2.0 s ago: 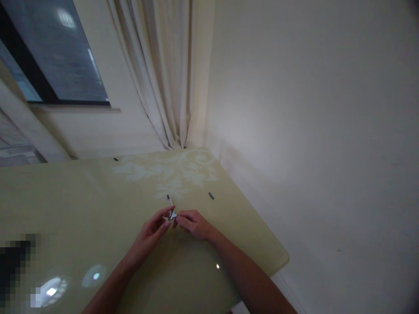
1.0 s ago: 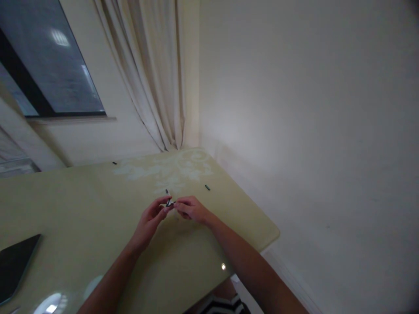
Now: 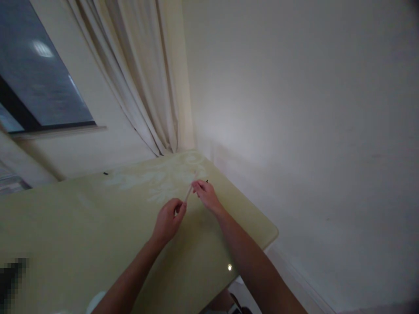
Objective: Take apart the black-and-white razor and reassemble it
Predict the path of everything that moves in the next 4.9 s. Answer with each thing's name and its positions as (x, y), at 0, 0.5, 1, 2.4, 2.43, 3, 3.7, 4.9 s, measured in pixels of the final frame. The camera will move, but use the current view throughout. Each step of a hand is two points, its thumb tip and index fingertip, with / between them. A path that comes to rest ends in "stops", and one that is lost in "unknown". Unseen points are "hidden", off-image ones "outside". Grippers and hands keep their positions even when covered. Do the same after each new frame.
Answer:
black-and-white razor handle: (198, 197) (211, 191) stops
white toothbrush with dark bristles: (188, 196) (219, 178) (185, 199) (179, 204) (179, 204) (175, 209) stops
green-and-black razor cartridge: (194, 190) (205, 183) stops
green-and-black razor cartridge: (207, 181) (200, 190) (167, 217) (162, 216) (161, 214) (155, 212) (158, 214) (159, 214)
left hand: (184, 203)/(181, 212) (203, 192)/(200, 189) (171, 222)/(164, 213) (167, 221)/(165, 211) (166, 220)/(164, 211) (160, 217)/(158, 209) (162, 219)/(161, 210) (163, 219)/(161, 209)
right hand: (194, 181)/(193, 190) (216, 170)/(211, 178) (178, 197)/(182, 208) (177, 201)/(174, 212) (177, 202)/(174, 210) (175, 210)/(171, 208) (174, 210)/(170, 213) (173, 209)/(173, 215)

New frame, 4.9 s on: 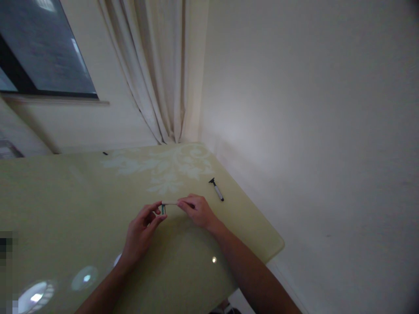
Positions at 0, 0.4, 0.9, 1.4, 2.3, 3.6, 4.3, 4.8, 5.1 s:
black-and-white razor handle: (218, 191) (218, 191) (218, 191) (218, 191) (218, 191) (218, 191) (216, 186) (199, 190) (168, 196)
white toothbrush with dark bristles: (178, 204) (177, 207) (177, 204) (177, 203) (178, 205) (230, 185) (226, 189) stops
green-and-black razor cartridge: (211, 181) (211, 181) (211, 181) (211, 181) (211, 181) (211, 181) (211, 181) (194, 184) (163, 191)
green-and-black razor cartridge: (163, 209) (162, 208) (162, 209) (161, 208) (162, 210) (208, 190) (197, 195) (142, 207) (140, 207)
left hand: (164, 213)/(163, 202) (164, 213)/(163, 202) (164, 213)/(164, 202) (164, 213)/(163, 202) (165, 214)/(164, 203) (208, 193)/(206, 187) (201, 196)/(198, 191) (144, 209)/(142, 203) (143, 208)/(142, 204)
right hand: (176, 204)/(174, 209) (176, 206)/(174, 207) (179, 204)/(178, 206) (180, 203)/(179, 206) (179, 205)/(177, 207) (227, 184)/(224, 186) (218, 182)/(218, 182) (200, 192)/(198, 189) (168, 199)/(167, 197)

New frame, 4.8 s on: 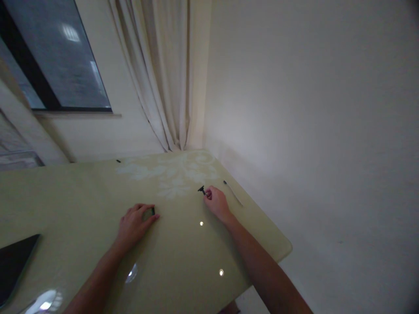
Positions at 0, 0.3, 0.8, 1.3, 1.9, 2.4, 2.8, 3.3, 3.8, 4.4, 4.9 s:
black-and-white razor handle: (206, 194) (177, 200) (169, 209) (168, 205) (186, 214) (183, 221) (203, 197) (222, 188) (209, 197) (190, 214) (190, 213)
white toothbrush with dark bristles: (234, 194) (234, 194) (234, 194) (191, 195) (181, 202) stops
green-and-black razor cartridge: (201, 188) (172, 195) (164, 196) (163, 196) (186, 194) (173, 214) (184, 209) (212, 190) stops
green-and-black razor cartridge: (153, 210) (151, 210) (148, 209) (148, 210) (148, 210) (148, 210) (148, 210) (148, 210) (148, 210) (179, 220) (181, 220)
left hand: (154, 213)/(152, 208) (154, 212)/(153, 208) (151, 211)/(150, 206) (171, 211)/(162, 222) (185, 224)/(178, 233) (174, 221)/(174, 211) (187, 214)/(182, 205) (214, 196)/(210, 189) (145, 216)/(139, 207) (182, 226)/(179, 214) (178, 220)/(175, 212)
right hand: (207, 197)/(205, 194) (177, 204)/(176, 201) (209, 188)/(208, 187) (194, 199)/(191, 195) (184, 198)/(182, 206) (179, 215)/(180, 228) (205, 184)/(198, 194) (227, 175)/(221, 183) (211, 183)/(206, 192) (179, 216)/(177, 220) (181, 218)/(182, 219)

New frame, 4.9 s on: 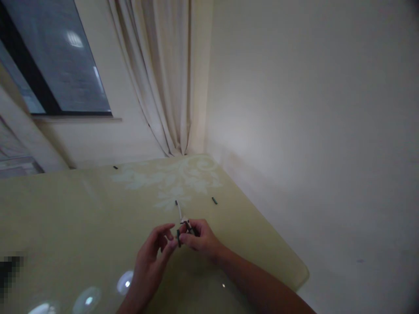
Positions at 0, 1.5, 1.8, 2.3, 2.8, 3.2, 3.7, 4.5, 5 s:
black-and-white razor handle: (190, 229) (186, 232) (186, 233) (187, 233) (187, 233) (187, 235) (186, 238) (224, 195) hidden
white toothbrush with dark bristles: (180, 214) (180, 214) (180, 214) (180, 214) (180, 214) (180, 214) (180, 214) (180, 214) (203, 195)
green-and-black razor cartridge: (179, 238) (171, 229) (172, 232) (173, 233) (173, 233) (173, 235) (172, 238) (215, 189) hidden
left hand: (176, 239)/(173, 227) (170, 235)/(173, 223) (171, 238)/(173, 223) (172, 239)/(174, 225) (172, 239)/(174, 224) (173, 240)/(174, 225) (173, 243)/(174, 228) (182, 229)/(178, 237) (203, 204)/(199, 212)
right hand: (179, 237)/(180, 237) (180, 234)/(178, 238) (180, 234)/(178, 241) (180, 234)/(178, 241) (180, 234)/(178, 242) (179, 236)/(176, 244) (177, 240)/(179, 251) (217, 191)/(215, 194) (216, 188)/(217, 197)

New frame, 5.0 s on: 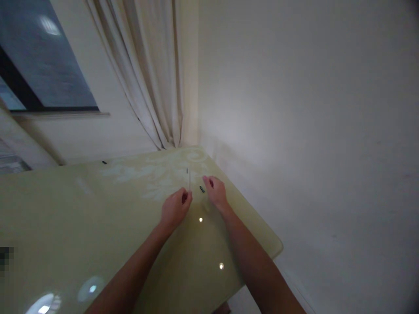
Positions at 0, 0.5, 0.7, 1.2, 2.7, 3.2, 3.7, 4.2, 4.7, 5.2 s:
white toothbrush with dark bristles: (190, 184) (211, 187) (207, 193) (177, 208) (171, 218) (171, 213) (171, 223) (173, 212) (172, 214) (173, 216)
green-and-black razor cartridge: (202, 189) (199, 190) (191, 195) (163, 219) stops
left hand: (190, 193)/(188, 201) (201, 192)/(199, 190) (193, 198)/(188, 195) (166, 224)/(160, 216) (161, 223)/(160, 209) (162, 222)/(160, 210) (162, 222)/(162, 210) stops
right hand: (203, 178)/(204, 186) (214, 170)/(203, 180) (203, 175)/(194, 184) (164, 216)/(166, 223) (168, 216)/(178, 226) (170, 214)/(182, 224) (168, 219)/(179, 230) (171, 213)/(182, 223) stops

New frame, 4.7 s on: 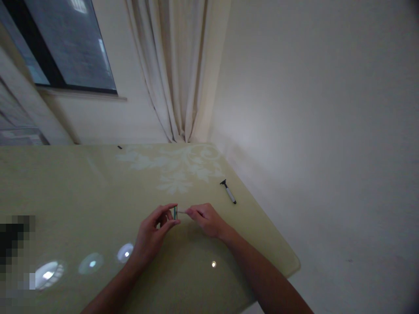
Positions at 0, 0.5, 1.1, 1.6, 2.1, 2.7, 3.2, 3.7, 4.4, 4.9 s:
black-and-white razor handle: (230, 194) (230, 194) (230, 194) (230, 194) (230, 194) (230, 194) (230, 194) (230, 194) (229, 188) (202, 190)
white toothbrush with dark bristles: (187, 212) (189, 214) (190, 217) (191, 212) (190, 219) (194, 217) (243, 182) (243, 187) (240, 193) (240, 193)
green-and-black razor cartridge: (175, 213) (175, 215) (177, 215) (175, 214) (176, 214) (177, 216) (202, 207) (212, 193) (200, 199) (157, 201)
green-and-black razor cartridge: (223, 181) (223, 181) (223, 181) (223, 181) (223, 181) (223, 181) (223, 181) (223, 181) (224, 182) (195, 183)
left hand: (177, 219)/(176, 207) (178, 220)/(178, 208) (179, 220)/(179, 209) (178, 220)/(178, 208) (177, 220)/(176, 207) (178, 221)/(177, 209) (206, 213)/(201, 202) (216, 196)/(212, 190) (200, 201)/(199, 195) (156, 203)/(155, 197)
right hand: (185, 212)/(196, 223) (185, 212)/(195, 223) (186, 213)/(196, 225) (187, 212)/(198, 223) (185, 216)/(197, 226) (185, 212)/(196, 223) (231, 178)/(226, 181) (234, 186)/(232, 183) (227, 187)/(229, 188) (200, 192)/(199, 191)

